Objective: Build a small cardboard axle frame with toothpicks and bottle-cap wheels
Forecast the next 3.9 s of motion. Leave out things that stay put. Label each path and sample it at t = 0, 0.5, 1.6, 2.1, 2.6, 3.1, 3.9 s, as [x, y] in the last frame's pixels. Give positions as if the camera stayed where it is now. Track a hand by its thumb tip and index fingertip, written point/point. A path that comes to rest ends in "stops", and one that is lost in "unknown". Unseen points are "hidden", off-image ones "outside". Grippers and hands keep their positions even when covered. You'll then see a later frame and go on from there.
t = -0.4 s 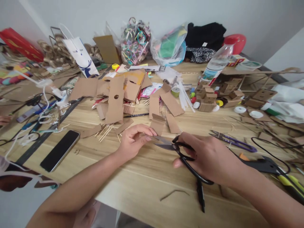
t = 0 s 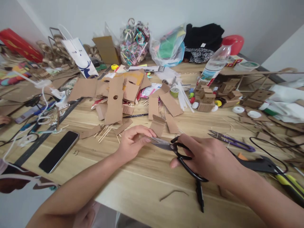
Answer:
black-handled scissors: [177, 149] [186, 138] [187, 133] [179, 140] [173, 142] [174, 143] [179, 140]
small U-shaped cardboard frame: [157, 127] [156, 127] [161, 158] [153, 144] [152, 150] [150, 152] [148, 151]
left hand: [153, 138]/[154, 138] [153, 136]/[152, 137] [172, 148]/[161, 147] [160, 136]/[155, 132] [159, 137]/[156, 134] stops
right hand: [167, 156]/[178, 151] [176, 138]/[187, 144] [165, 142]/[177, 142] [166, 142]/[178, 140] [164, 145]/[175, 145] [165, 146]/[177, 143] [175, 137]/[186, 140]

